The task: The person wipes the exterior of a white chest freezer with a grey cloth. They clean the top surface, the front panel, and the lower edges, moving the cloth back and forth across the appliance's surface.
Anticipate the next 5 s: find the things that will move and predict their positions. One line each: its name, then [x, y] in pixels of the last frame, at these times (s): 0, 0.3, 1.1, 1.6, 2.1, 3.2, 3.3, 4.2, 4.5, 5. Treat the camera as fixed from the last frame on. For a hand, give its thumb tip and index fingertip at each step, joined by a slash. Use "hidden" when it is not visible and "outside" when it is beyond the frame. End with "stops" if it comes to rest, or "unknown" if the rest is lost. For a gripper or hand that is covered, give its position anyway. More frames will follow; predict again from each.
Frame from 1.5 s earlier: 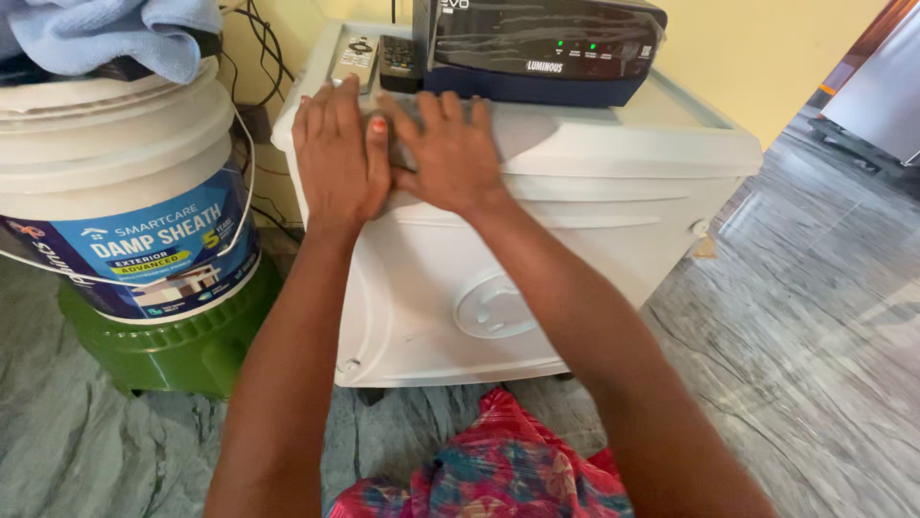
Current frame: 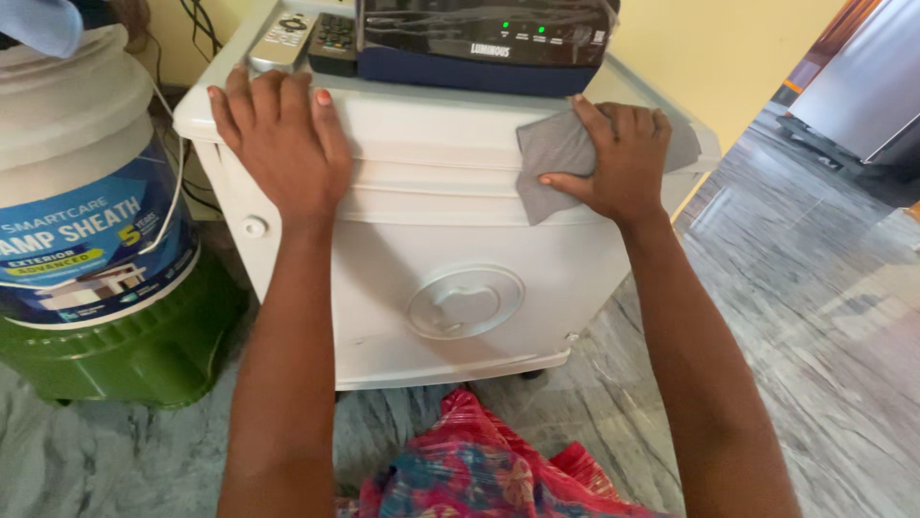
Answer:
grey cloth: [597, 155] [440, 142] [584, 155] [618, 163] [423, 176] [272, 153] [281, 157] [419, 142] [261, 129] [327, 160]
left hand: [317, 98]/[304, 73] [313, 102]/[289, 57] [333, 124]/[300, 84] [367, 117]/[317, 77] [521, 113]/[485, 71] [308, 120]/[283, 79] [327, 129]/[300, 83] [494, 135]/[482, 94] [336, 95]/[306, 65] [395, 149]/[377, 94]
right hand: [537, 181]/[577, 102] [390, 174]/[411, 78] [543, 185]/[584, 108] [575, 185]/[627, 110] [486, 152]/[487, 94] [573, 124]/[583, 121] [574, 125]/[584, 121] [581, 128]/[585, 120] stops

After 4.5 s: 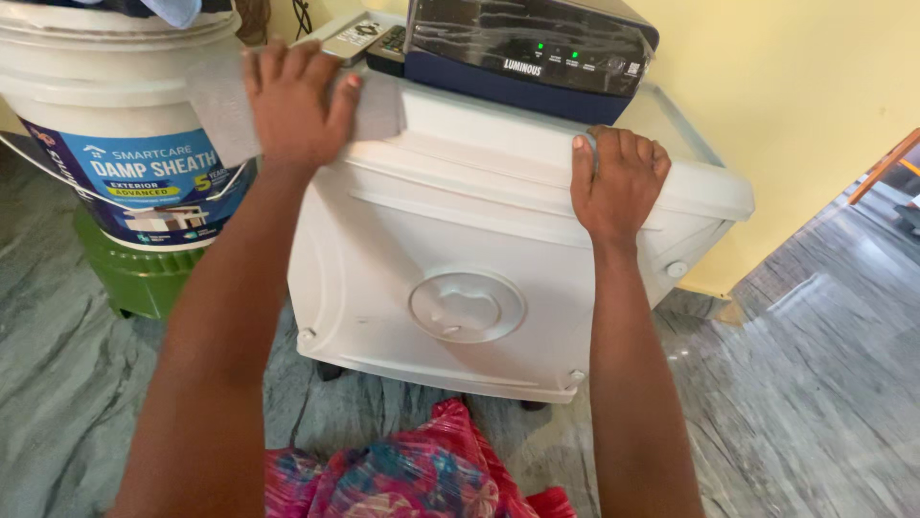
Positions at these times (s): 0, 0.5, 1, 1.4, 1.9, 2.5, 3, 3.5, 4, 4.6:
grey cloth: [292, 104] [337, 136] [477, 160] [351, 130] [348, 142] [489, 170] [365, 142] [369, 143] [514, 171] [364, 142]
left hand: [356, 84]/[341, 59] [398, 137]/[391, 88] [540, 155]/[538, 112] [406, 94]/[386, 72] [412, 139]/[378, 84] [548, 203]/[537, 105] [425, 170]/[389, 83] [441, 171]/[398, 87] [565, 205]/[553, 118] [417, 167]/[387, 84]

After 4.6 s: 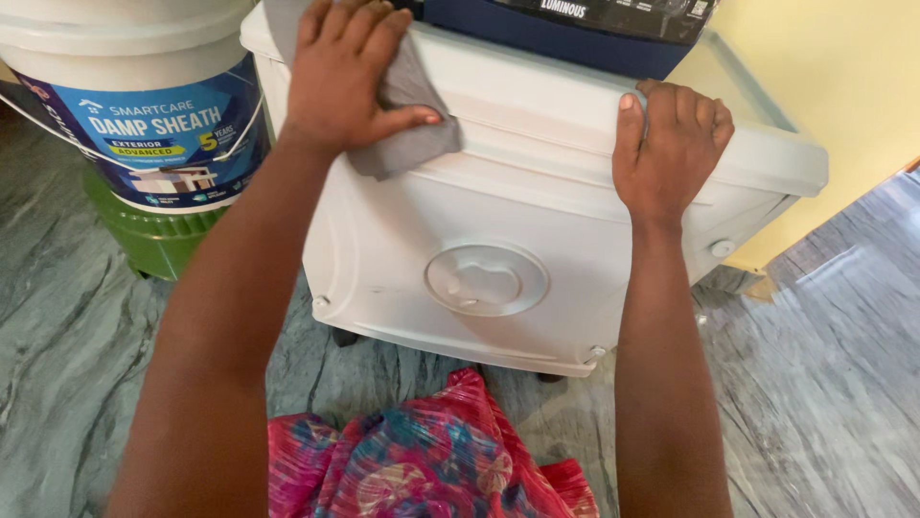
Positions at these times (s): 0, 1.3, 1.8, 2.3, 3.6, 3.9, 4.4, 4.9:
grey cloth: [371, 89] [305, 139] [302, 146] [303, 177] [570, 188] [495, 168] [419, 126] [594, 110]
left hand: [433, 120]/[398, 17] [341, 145]/[279, 91] [285, 135]/[264, 102] [319, 171]/[273, 142] [577, 235]/[621, 199] [511, 212]/[544, 176] [471, 156]/[455, 92] [633, 146]/[691, 35]

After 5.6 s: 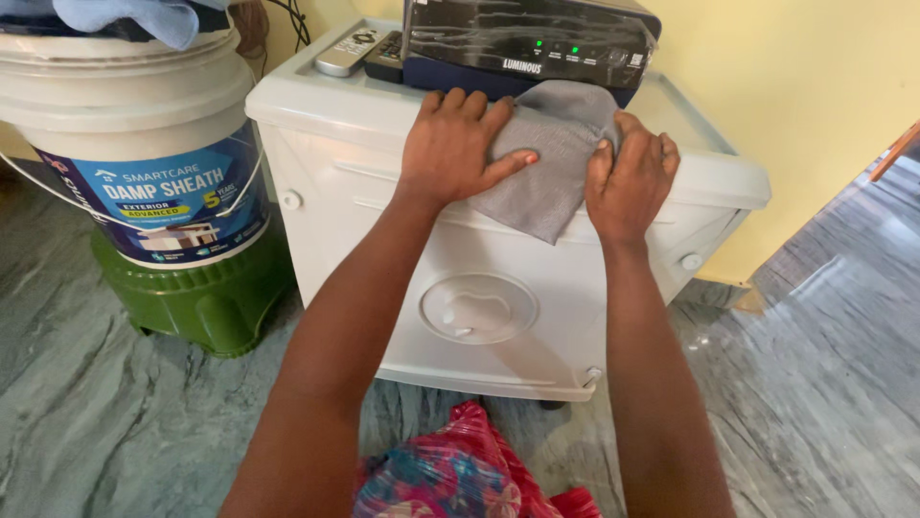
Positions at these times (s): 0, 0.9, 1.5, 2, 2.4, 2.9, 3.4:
grey cloth: [543, 155] [573, 162] [698, 179] [549, 172] [606, 169] [700, 168] [666, 187]
left hand: [534, 159]/[505, 105] [498, 138]/[498, 101] [508, 132]/[487, 122] [500, 126]/[491, 90] [497, 126]/[491, 90] [499, 128]/[491, 100] [498, 124]/[485, 118]
right hand: [604, 146]/[617, 124] [525, 124]/[543, 124] [688, 153]/[692, 152] [510, 108]/[516, 130] [564, 111]/[575, 121] [716, 151]/[722, 139] [594, 195]/[621, 164]

